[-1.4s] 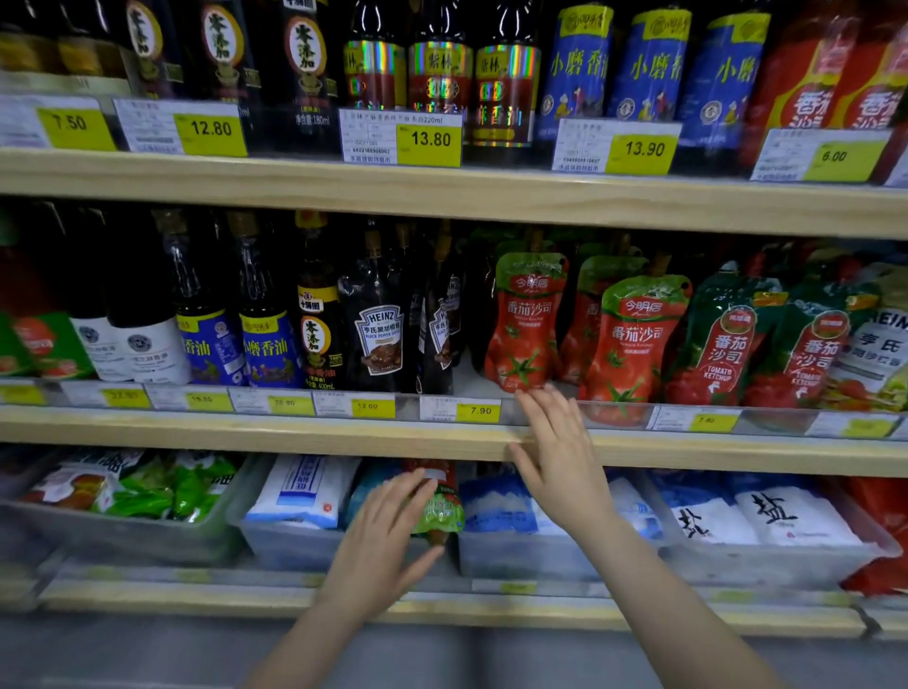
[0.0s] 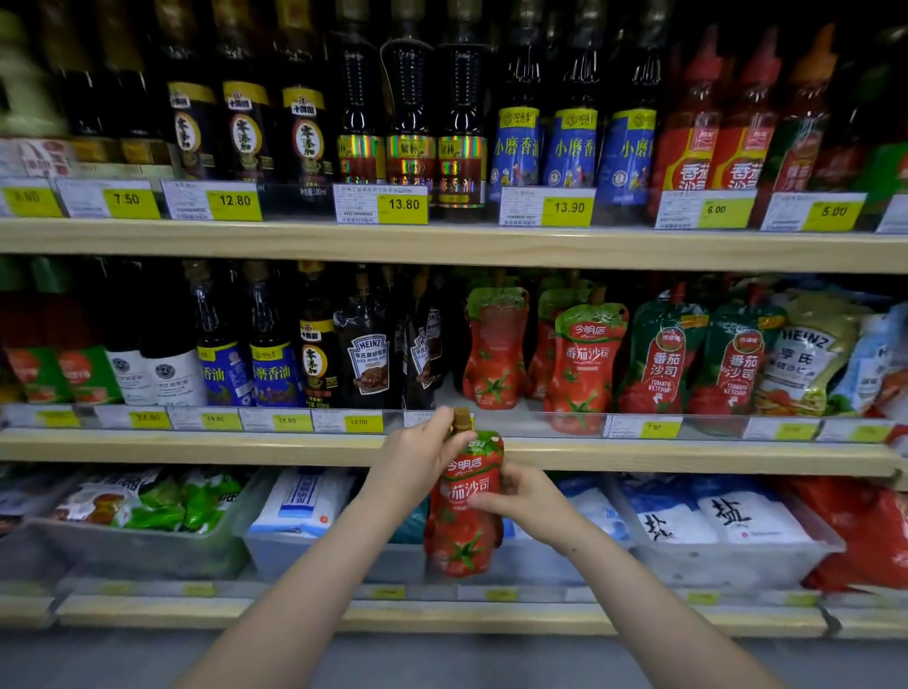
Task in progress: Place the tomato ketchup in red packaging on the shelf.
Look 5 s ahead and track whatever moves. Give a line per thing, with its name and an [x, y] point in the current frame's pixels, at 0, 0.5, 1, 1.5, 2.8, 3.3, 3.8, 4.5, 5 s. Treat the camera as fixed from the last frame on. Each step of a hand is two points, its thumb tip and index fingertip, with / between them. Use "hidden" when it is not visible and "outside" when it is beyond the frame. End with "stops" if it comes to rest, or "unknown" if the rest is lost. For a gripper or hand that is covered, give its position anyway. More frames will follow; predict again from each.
red ketchup pouch with green top: [465, 504] [512, 425] [501, 363] [502, 360] [503, 350] [501, 359] stops
left hand: [469, 430]/[445, 425] [440, 438]/[437, 413] [446, 441]/[441, 413] [451, 439]/[443, 414] [527, 389]/[471, 362] [668, 394]/[632, 347] [685, 383]/[614, 350] [683, 386]/[627, 341] [610, 391]/[549, 363]
right hand: [466, 501]/[464, 476] [508, 436]/[511, 409] [498, 364]/[504, 337] [499, 361]/[504, 345] [554, 380]/[592, 378] [694, 393]/[738, 374] [701, 381]/[748, 355] [706, 390]/[746, 365] [666, 411]/[696, 364]

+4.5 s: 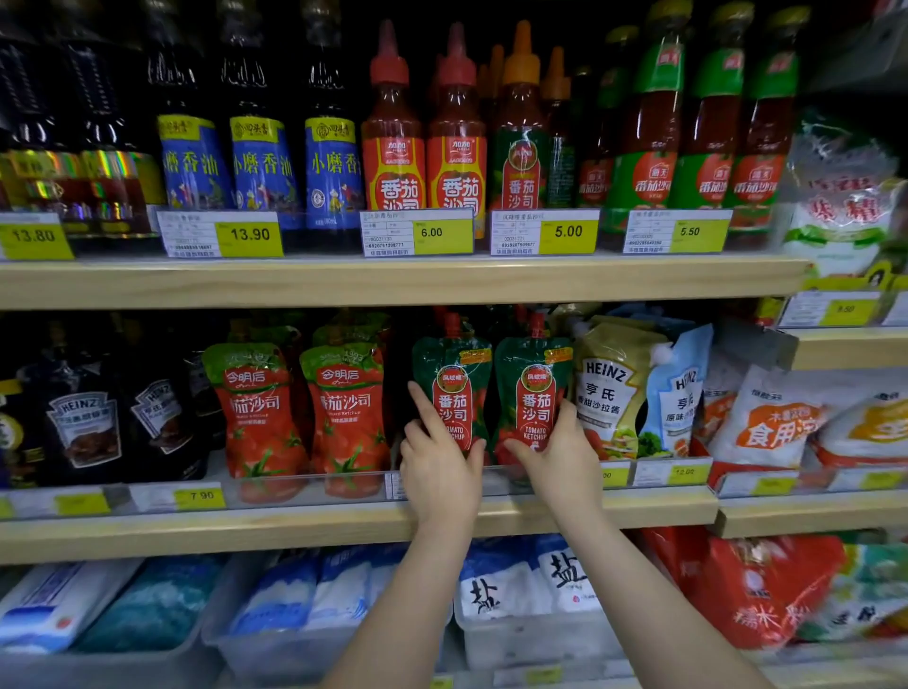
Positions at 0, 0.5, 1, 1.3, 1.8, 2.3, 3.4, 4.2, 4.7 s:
left hand: [481, 433]/[405, 384] [369, 448]/[287, 419] [292, 447]/[208, 397] [304, 448]/[216, 407] [381, 444]/[310, 416] [380, 445]/[316, 420] [461, 437]/[405, 408] [295, 445]/[230, 395] [279, 463]/[209, 419]
right hand: [505, 437]/[554, 404] [422, 472]/[466, 411] [337, 452]/[378, 413] [337, 453]/[384, 409] [432, 434]/[492, 400] [428, 438]/[475, 410] [488, 432]/[567, 386] [338, 434]/[387, 403] [342, 464]/[381, 410]

